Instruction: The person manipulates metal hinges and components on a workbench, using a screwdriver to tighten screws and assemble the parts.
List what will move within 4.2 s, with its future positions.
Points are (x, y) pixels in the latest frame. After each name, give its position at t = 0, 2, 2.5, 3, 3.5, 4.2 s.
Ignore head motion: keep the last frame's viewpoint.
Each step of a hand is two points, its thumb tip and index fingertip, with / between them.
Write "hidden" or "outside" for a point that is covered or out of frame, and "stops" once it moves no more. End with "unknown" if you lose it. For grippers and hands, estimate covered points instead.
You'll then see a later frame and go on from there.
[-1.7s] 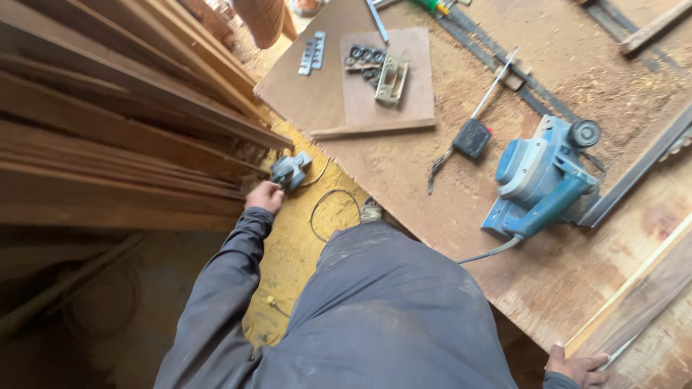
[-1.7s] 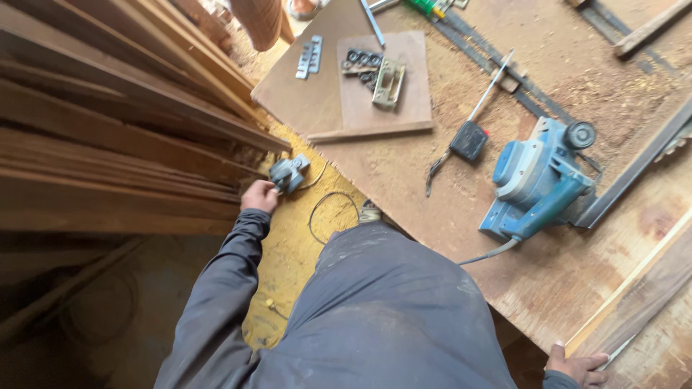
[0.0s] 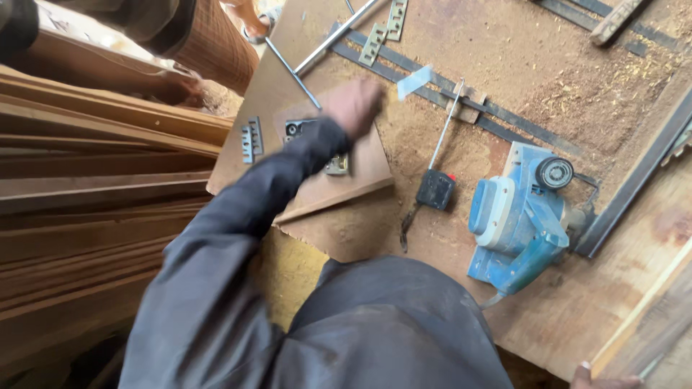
green and yellow screwdriver: (387, 93) (381, 220) stops
brass plate with holes: (373, 44) (382, 78) (302, 204) (319, 213) stops
notched steel blade: (247, 145) (247, 145) (247, 145) (247, 145) (213, 142) (220, 180)
left hand: (374, 105)/(376, 104) (383, 88)/(375, 80) (302, 199)/(301, 189) (251, 162)/(233, 136) (234, 156)/(224, 111) (227, 181)/(242, 133)

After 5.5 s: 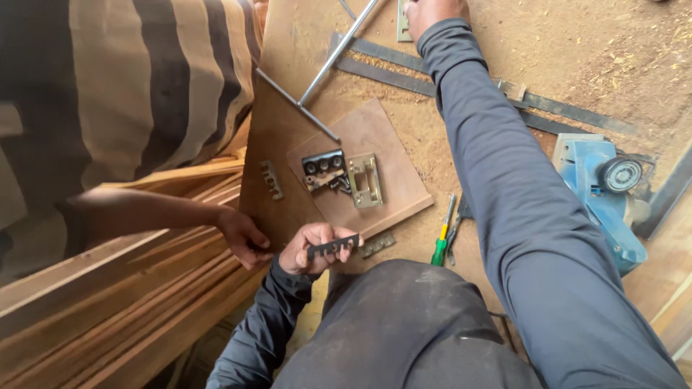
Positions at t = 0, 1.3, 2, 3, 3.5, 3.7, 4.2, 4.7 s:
brass plate with holes: (404, 21) (395, 200) (399, 197) (393, 208) (414, 263) (441, 250) (435, 289) (402, 242)
notched steel blade: (333, 246) (343, 306) (483, 266) (525, 311) (530, 290) (525, 291) (518, 378) (557, 314)
left hand: (302, 259)/(328, 255) (314, 267)/(360, 245) (381, 212)/(376, 200) (377, 207)/(374, 205) (424, 238)/(424, 221) (463, 250)/(452, 223) (470, 278)/(470, 255) (417, 215)/(419, 208)
right hand: (408, 5)/(419, 2) (417, 208)/(427, 202) (489, 248)/(483, 238) (552, 281)/(550, 273) (555, 262)/(550, 257) (545, 264)/(540, 256) (501, 326)/(514, 303) (538, 273)/(541, 275)

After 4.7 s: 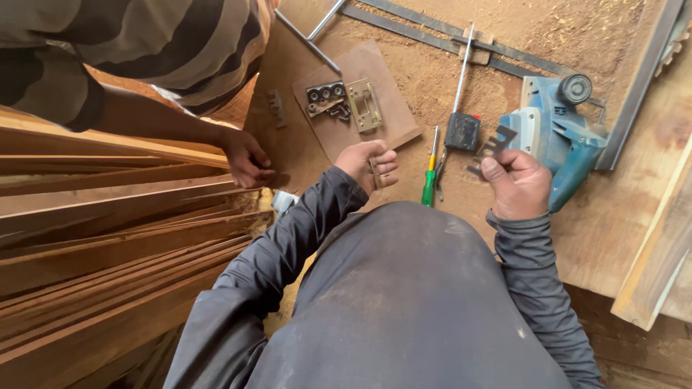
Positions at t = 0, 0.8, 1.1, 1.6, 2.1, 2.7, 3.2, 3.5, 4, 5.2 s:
brass plate with holes: (374, 173) (369, 172) (376, 154) (398, 160) (384, 146) (396, 140) (421, 121) (425, 115) (425, 111) (343, 118)
notched steel blade: (492, 152) (456, 162) (447, 162) (420, 155) (460, 169) (483, 174) (441, 124) (433, 109) (429, 103) (341, 109)
left hand: (385, 145)/(386, 145) (382, 177)/(380, 150) (386, 166)/(381, 138) (389, 157)/(397, 146) (375, 148)/(377, 141) (398, 138)/(393, 127) (407, 115)/(411, 111) (409, 112)/(410, 105) (408, 112)/(406, 102) (316, 106)/(322, 116)
right hand: (483, 160)/(486, 164) (457, 173)/(457, 170) (449, 172)/(448, 168) (426, 171)/(425, 168) (452, 177)/(464, 173) (471, 166)/(490, 162) (456, 127)/(466, 119) (452, 121)/(463, 109) (446, 122)/(458, 105) (431, 156)/(434, 137)

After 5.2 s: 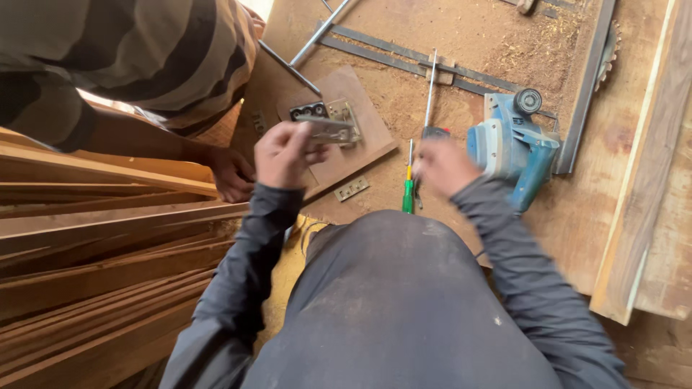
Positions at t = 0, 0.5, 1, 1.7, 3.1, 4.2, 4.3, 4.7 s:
green and yellow screwdriver: (409, 176) (415, 172) (383, 190) (379, 177) (389, 191) (463, 117) stops
brass plate with holes: (330, 135) (327, 137) (344, 126) (345, 124) (351, 130) (396, 146) stops
notched steel blade: (328, 128) (324, 131) (340, 120) (342, 118) (351, 127) (396, 139) stops
left hand: (304, 126)/(310, 134) (304, 136)/(310, 144) (324, 138)/(327, 133) (328, 137)/(328, 132) (337, 146)/(329, 143) (371, 145)/(380, 143) stops
right hand: (413, 170)/(414, 153) (424, 192)/(420, 168) (421, 210)/(412, 184) (414, 199)/(404, 177) (416, 216)/(409, 187) (426, 141)/(423, 140) (427, 140)/(425, 138) (426, 143)/(428, 135)

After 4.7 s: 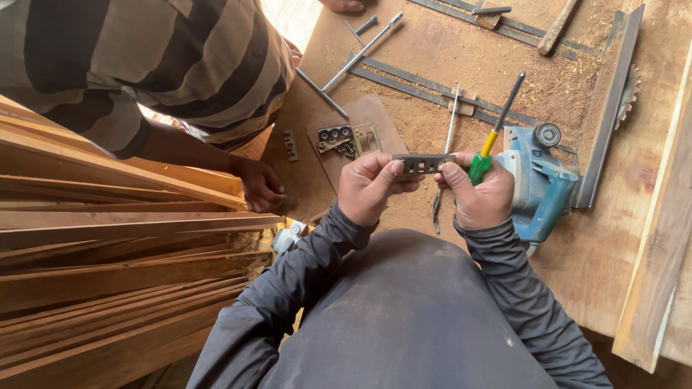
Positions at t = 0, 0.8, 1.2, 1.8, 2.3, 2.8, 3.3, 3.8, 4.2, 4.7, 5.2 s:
green and yellow screwdriver: (490, 143) (657, 139) outside (678, 146) (562, 155) (567, 163) (569, 159) (564, 164) (574, 166) outside outside
brass plate with holes: (423, 168) (517, 101) (634, 65) (660, 41) (657, 37) (673, 50) (673, 55) (674, 69) (674, 82) (651, 65) (634, 82)
notched steel blade: (423, 162) (518, 98) (637, 60) (664, 34) (660, 30) (677, 45) (671, 60) (671, 76) (671, 88) (655, 56) (640, 74)
left hand: (396, 163)/(405, 167) (477, 98)/(485, 79) (568, 52)/(593, 32) (593, 55)/(603, 48) (588, 57)/(595, 48) (600, 64)/(601, 56) (600, 70)/(602, 60) (607, 80)/(604, 70) (609, 85)/(606, 75) (588, 64)/(596, 60) (582, 76)/(596, 64)
right hand: (448, 165)/(450, 158) (546, 114)/(578, 111) (674, 86)/outside (644, 178)/(633, 148) (562, 202)/(558, 161) (583, 209)/(555, 175) (579, 205)/(572, 171) (565, 202)/(557, 174) (553, 202)/(561, 184) (691, 120)/outside (667, 94)/(670, 83)

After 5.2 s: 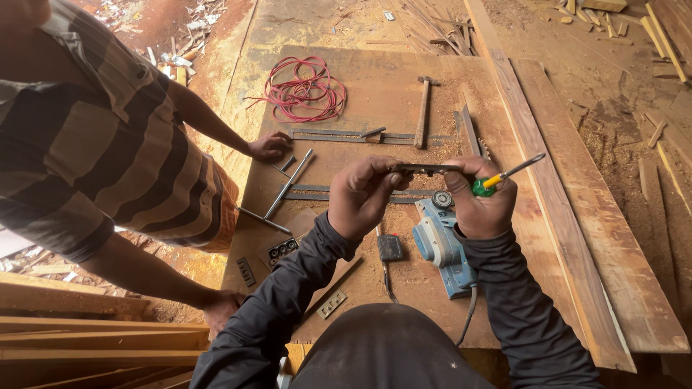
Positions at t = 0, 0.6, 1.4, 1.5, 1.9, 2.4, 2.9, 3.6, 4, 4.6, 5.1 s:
green and yellow screwdriver: (495, 180) (496, 184) (420, 200) (418, 205) (404, 226) (402, 227) (396, 229) (388, 223) (438, 200) (436, 211) (431, 214)
brass plate with holes: (427, 171) (425, 176) (416, 172) (416, 174) (415, 180) (410, 186) (407, 188) (406, 192) (377, 207) (377, 220) (373, 224)
notched steel blade: (427, 166) (425, 171) (414, 169) (414, 171) (412, 177) (409, 182) (405, 184) (406, 189) (375, 203) (377, 215) (372, 220)
left hand: (398, 176)/(402, 168) (396, 177)/(399, 175) (400, 188)/(396, 190) (399, 188)/(396, 192) (398, 192)/(395, 200) (394, 194)/(392, 202) (393, 194)/(388, 204) (391, 200)/(389, 204) (355, 214)/(356, 213) (352, 222)/(355, 219) (349, 229)/(351, 226)
right hand: (447, 172)/(449, 166) (447, 178)/(449, 174) (407, 187)/(419, 183) (408, 187)/(419, 184) (410, 197)/(415, 190) (404, 199)/(412, 195) (406, 203)/(408, 194) (397, 206)/(405, 202) (405, 202)/(405, 194) (395, 217)/(396, 215) (393, 224)/(394, 218)

